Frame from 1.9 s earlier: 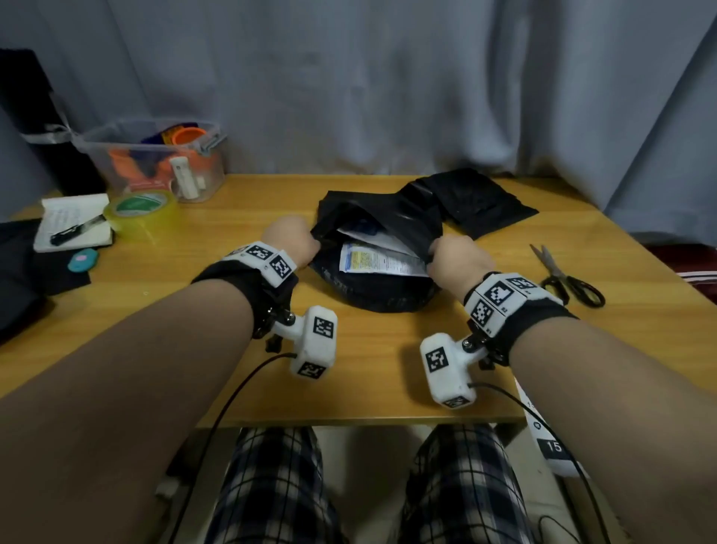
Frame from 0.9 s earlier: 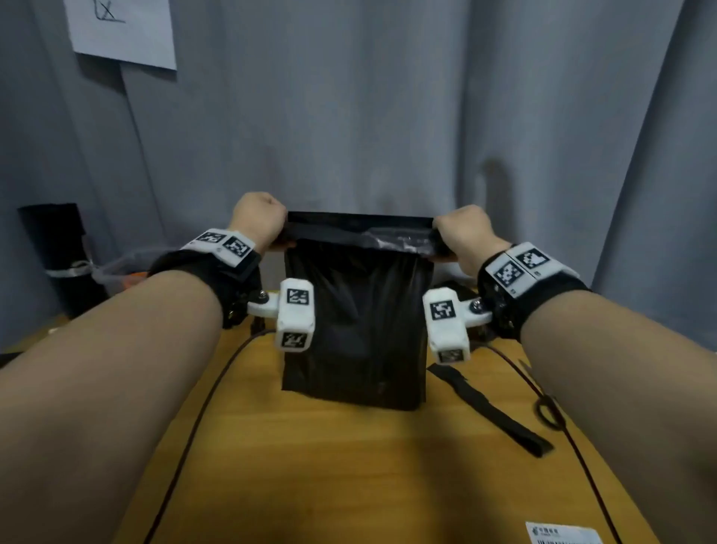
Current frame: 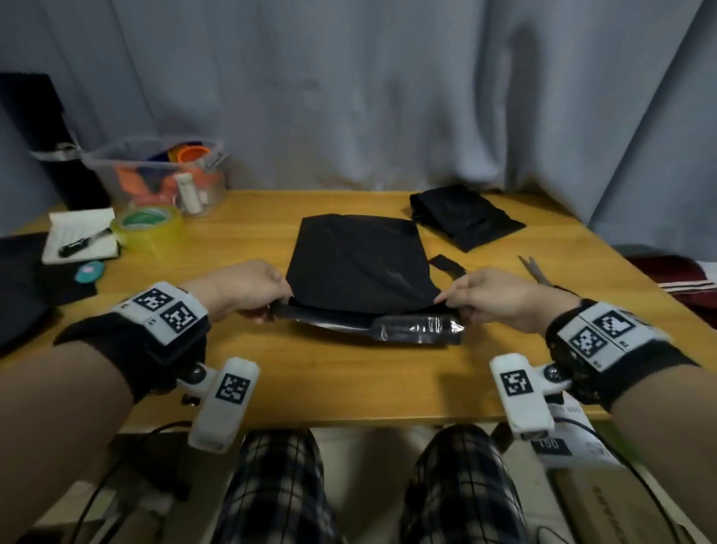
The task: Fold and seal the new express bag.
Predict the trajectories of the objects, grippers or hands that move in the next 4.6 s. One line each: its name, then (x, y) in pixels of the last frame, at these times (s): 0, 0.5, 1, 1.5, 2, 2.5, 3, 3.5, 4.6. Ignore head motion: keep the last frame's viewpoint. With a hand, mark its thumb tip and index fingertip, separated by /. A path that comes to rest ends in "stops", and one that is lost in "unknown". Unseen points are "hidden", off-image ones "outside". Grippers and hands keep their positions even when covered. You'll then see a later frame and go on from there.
black plastic express bag: (362, 273) (357, 280) (362, 279) (362, 270) (364, 284) (367, 286) (366, 289) (361, 275) (362, 232)
left hand: (288, 292)/(288, 307) (275, 303)/(297, 316) (354, 295)/(352, 290) (343, 308)/(344, 282) (341, 341)/(338, 306) (362, 356)/(354, 320) (366, 369)/(360, 326) (359, 336)/(350, 325) (302, 209)/(301, 224)
right hand: (446, 300)/(434, 306) (433, 322)/(403, 318) (388, 304)/(382, 291) (389, 316)/(386, 273) (414, 361)/(400, 313) (440, 356)/(418, 324) (434, 334)/(436, 324) (440, 300)/(423, 281) (425, 215)/(425, 242)

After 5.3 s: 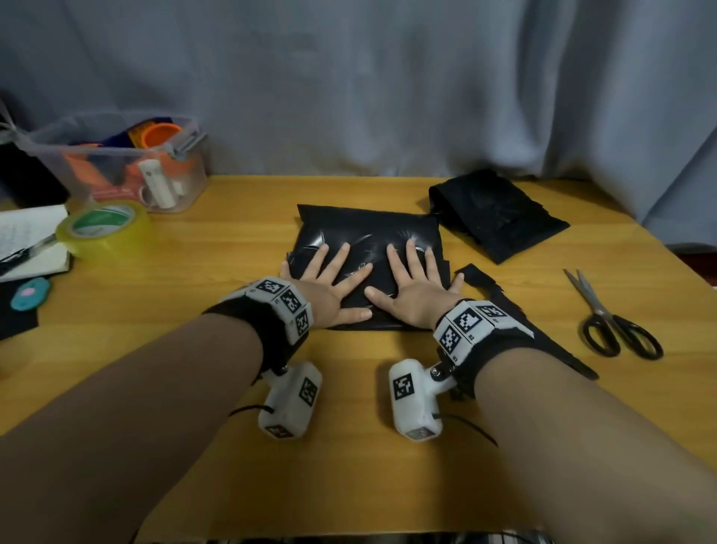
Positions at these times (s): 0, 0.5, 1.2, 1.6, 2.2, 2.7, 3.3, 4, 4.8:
black plastic express bag: (369, 260) (367, 266) (344, 269) (370, 274) (369, 278) (375, 305) (373, 378) (372, 384) (361, 393)
clear adhesive liner strip: hidden hidden hidden hidden hidden hidden (372, 245) (316, 225) hidden
left hand: (369, 314)/(367, 268) (367, 315)/(365, 279) (374, 348)/(376, 335) (321, 262)/(315, 249) (360, 271)/(359, 248) (357, 293)/(345, 268) (324, 280)/(291, 215) (312, 226)/(300, 229) (292, 218)/(303, 229)
right hand: (366, 290)/(388, 249) (373, 314)/(391, 255) (406, 303)/(397, 245) (330, 315)/(364, 284) (380, 328)/(383, 281) (456, 249)/(456, 251) (440, 249)/(438, 250) (330, 236)/(336, 225) (286, 234)/(306, 229)

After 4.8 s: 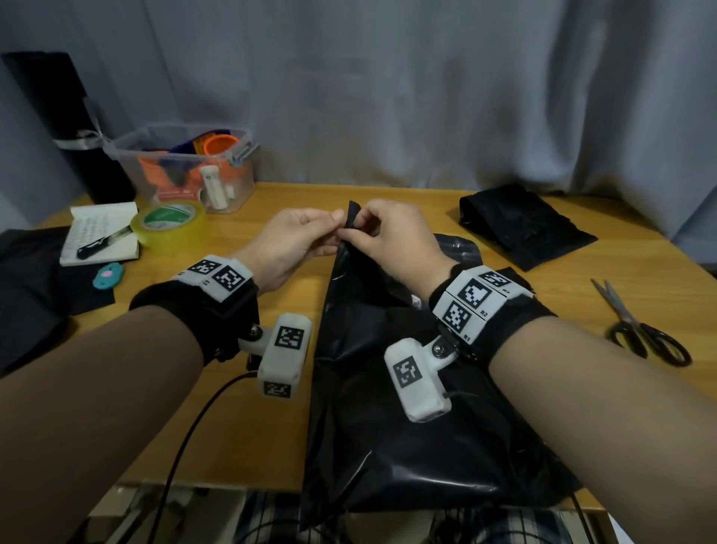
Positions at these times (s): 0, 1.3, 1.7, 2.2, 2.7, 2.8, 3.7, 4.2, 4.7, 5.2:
black plastic express bag: (398, 376) (398, 366) (405, 359) (418, 356) (409, 355) (409, 356) (414, 356) (410, 360) stops
clear adhesive liner strip: hidden (370, 216) (433, 210) (503, 229) (566, 229) hidden hidden hidden hidden hidden
left hand: (343, 216)/(352, 226) (360, 218)/(352, 219) (340, 215)/(333, 218) (346, 208)/(346, 212) (338, 213)/(342, 213) (338, 213)/(343, 213) (344, 200)/(347, 203) (336, 194)/(340, 199) (335, 195)/(338, 199) (331, 221)/(335, 224)
right hand: (338, 230)/(354, 227) (374, 200)/(375, 211) (475, 183)/(477, 183) (520, 221)/(520, 236) (642, 269)/(632, 261) (615, 270)/(615, 278) (543, 220)/(528, 195) (503, 198)/(488, 226) (498, 227)/(489, 217) (482, 239)/(476, 237)

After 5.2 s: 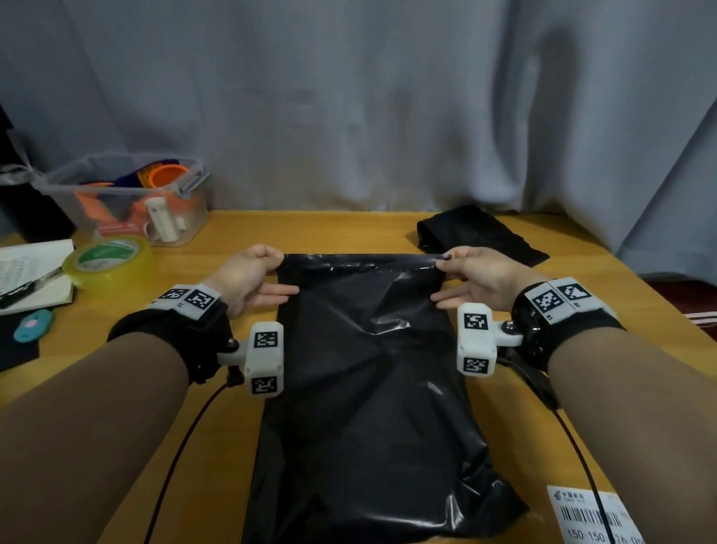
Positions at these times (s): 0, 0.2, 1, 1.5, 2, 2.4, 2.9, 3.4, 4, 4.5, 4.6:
left hand: (283, 254)/(286, 258) (279, 264)/(279, 270) (289, 308)/(273, 290) (277, 323)/(271, 305) (292, 319)/(302, 306) (301, 313)/(305, 296) (290, 319)/(299, 304) (289, 336)/(299, 314) (301, 352)/(295, 323) (363, 372)/(357, 351) (340, 375)/(333, 352)
right hand: (435, 267)/(430, 265) (435, 277)/(439, 276) (429, 311)/(434, 301) (437, 307)/(423, 290) (434, 320)/(424, 294) (429, 320)/(424, 299) (431, 323)/(426, 302) (437, 327)/(433, 304) (437, 338)/(439, 299) (392, 368)/(387, 349) (416, 364)/(409, 350)

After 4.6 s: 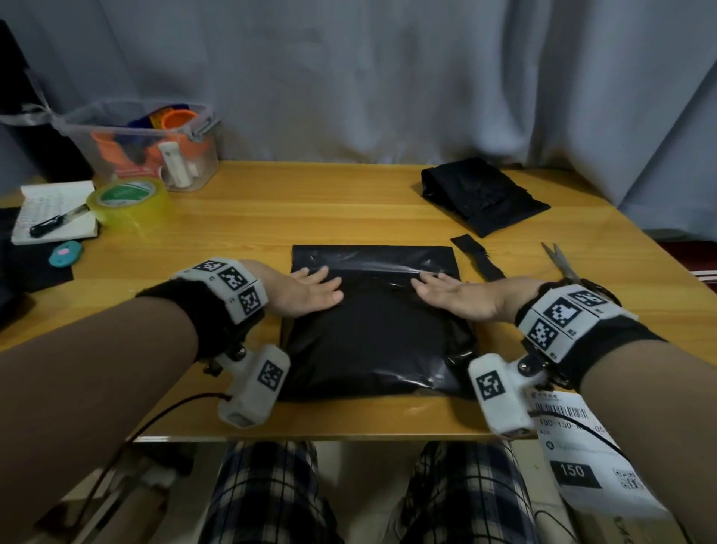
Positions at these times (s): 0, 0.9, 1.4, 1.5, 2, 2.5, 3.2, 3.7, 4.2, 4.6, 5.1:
black plastic express bag: (376, 322) (331, 274) (337, 281) (338, 275) (344, 264) (357, 246) (351, 250) (352, 246) (352, 243) (358, 207) (355, 246)
left hand: (344, 296)/(339, 282) (319, 252)/(326, 230) (338, 336)/(369, 278) (325, 324)/(360, 263) (359, 309)/(345, 240) (368, 296)/(344, 261) (356, 303)/(338, 269) (362, 293)/(333, 251) (335, 307)/(291, 300) (292, 176)/(293, 178) (260, 94)/(250, 133)
right hand: (414, 287)/(408, 281) (375, 317)/(378, 298) (367, 295)/(361, 252) (371, 301)/(377, 255) (378, 283)/(403, 283) (361, 299)/(364, 260) (371, 281)/(366, 261) (364, 265)/(376, 245) (394, 311)/(403, 249) (428, 220)/(433, 228) (449, 126)/(466, 163)

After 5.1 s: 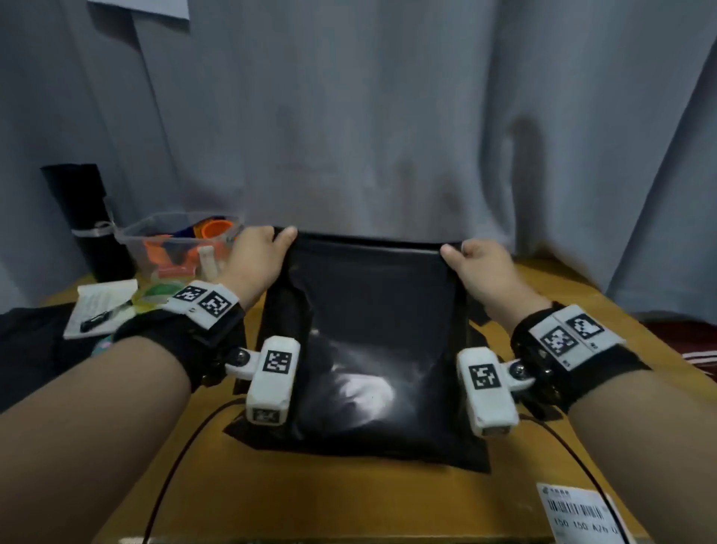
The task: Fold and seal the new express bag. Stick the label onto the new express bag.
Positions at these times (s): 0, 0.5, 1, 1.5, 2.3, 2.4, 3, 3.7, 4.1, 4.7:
black plastic express bag: (367, 348) (362, 352) (360, 352) (380, 410) (393, 450) (393, 450) (393, 450) (361, 358) (384, 371) (371, 375)
white shipping label: (579, 516) (579, 516) (579, 516) (579, 516) (630, 534) (621, 506) (564, 417) (441, 294) (431, 294) (402, 335)
left hand: (291, 221)/(280, 248) (368, 305)/(357, 283) (353, 349)/(334, 339) (436, 380)/(436, 360) (574, 533)/(568, 512) (583, 521)/(575, 495) (520, 428)/(508, 414) (359, 360)/(349, 339) (359, 334)/(362, 316) (390, 379)/(386, 359)
right hand: (441, 241)/(458, 270) (388, 301)/(395, 276) (395, 350)/(409, 338) (507, 392)/(502, 388) (661, 513)/(652, 527) (661, 508)/(651, 514) (614, 391)/(581, 418) (459, 297)/(448, 278) (443, 299)/(434, 280) (413, 335)/(402, 318)

